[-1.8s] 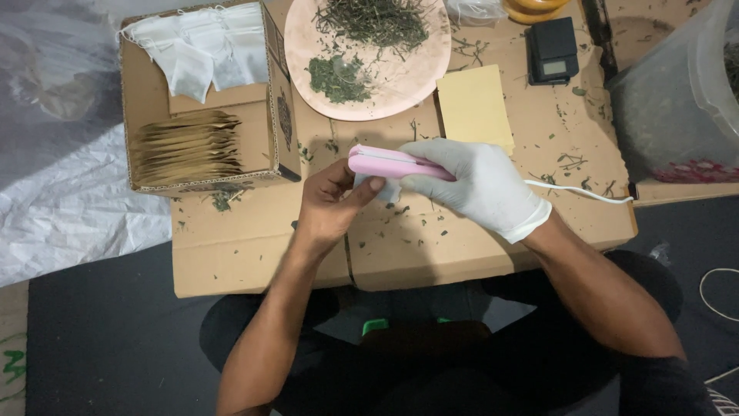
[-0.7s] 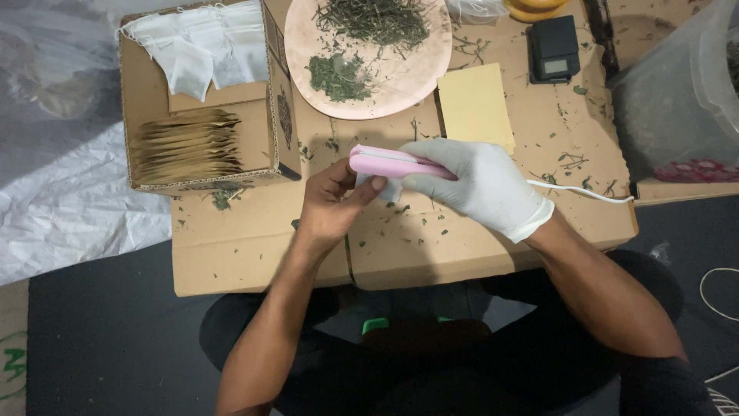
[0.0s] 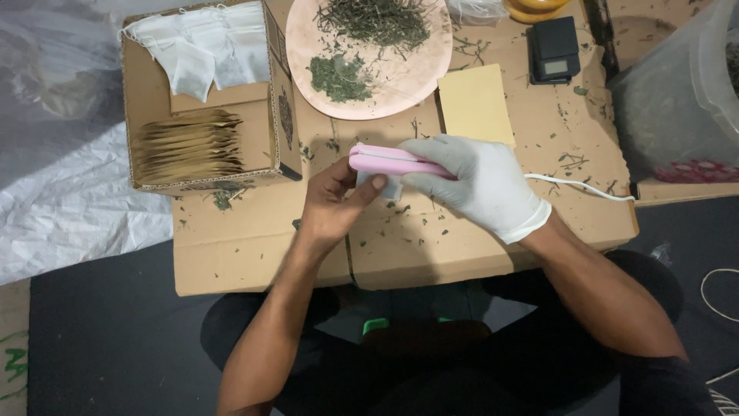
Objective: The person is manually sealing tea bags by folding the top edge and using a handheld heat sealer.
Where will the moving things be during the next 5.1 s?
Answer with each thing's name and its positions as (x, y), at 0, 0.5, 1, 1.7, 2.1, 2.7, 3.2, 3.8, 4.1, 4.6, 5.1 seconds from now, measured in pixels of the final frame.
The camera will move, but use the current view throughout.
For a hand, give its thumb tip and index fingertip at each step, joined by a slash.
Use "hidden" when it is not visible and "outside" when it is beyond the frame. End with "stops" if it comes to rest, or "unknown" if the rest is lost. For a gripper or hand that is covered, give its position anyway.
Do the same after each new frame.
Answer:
pink handheld heat sealer: (419, 165) (418, 165) (416, 166) (419, 169) (417, 167) (409, 169) (407, 169) (418, 171) (465, 154) (572, 121) (557, 133)
white tea bag: (383, 184) (382, 184) (381, 184) (383, 181) (384, 179) (382, 180) (382, 182) (383, 181) (372, 157) (367, 151) (361, 148)
left hand: (386, 178)/(385, 165) (383, 176)/(385, 167) (381, 174)/(382, 167) (381, 177)/(379, 167) (383, 177)/(380, 173) (383, 177)/(382, 173) (379, 175)/(381, 172) (381, 171)/(385, 174) (370, 160)/(372, 161) (363, 163)/(365, 150) (358, 160)/(360, 147)
right hand: (404, 184)/(403, 150) (406, 180)/(404, 150) (404, 183)/(403, 150) (402, 184)/(399, 157) (410, 170)/(399, 167) (402, 181)/(404, 150) (404, 180)/(403, 147) (417, 179)/(411, 143) (463, 163)/(459, 126) (558, 133)/(587, 98) (545, 143)/(570, 118)

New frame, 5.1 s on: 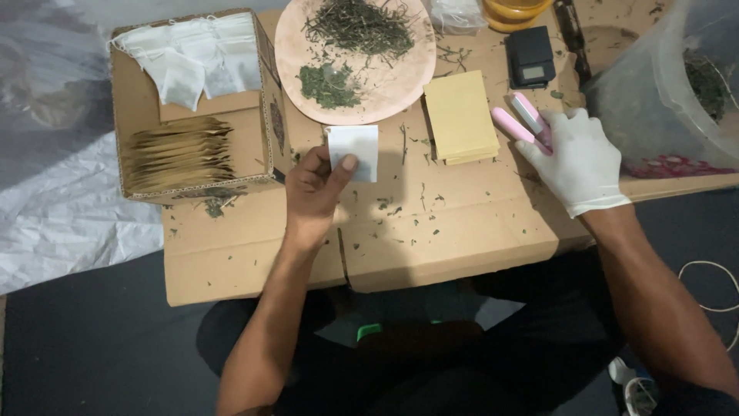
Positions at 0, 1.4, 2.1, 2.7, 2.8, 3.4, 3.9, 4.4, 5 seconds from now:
white tea bag: (353, 153) (347, 150) (345, 152) (376, 178) (381, 182) (394, 190) (385, 189) (385, 185) (419, 166)
tan paper sachet: (461, 114) (461, 114) (459, 114) (426, 136) (416, 150) (391, 178) (386, 193) (379, 168) (355, 181)
left hand: (350, 165)/(351, 152) (345, 158)/(347, 156) (345, 157)/(346, 158) (369, 192)/(369, 174) (373, 195)/(372, 183) (383, 203)/(384, 191) (382, 204)/(385, 188) (380, 200)/(380, 185) (338, 185)/(332, 208)
right hand: (524, 147)/(544, 124) (464, 169)/(452, 118) (474, 151)/(464, 140) (455, 127)/(447, 69) (437, 145)/(429, 90) (413, 137)/(402, 78) (389, 188)/(362, 125) (400, 195)/(376, 180) (418, 166)/(410, 153)

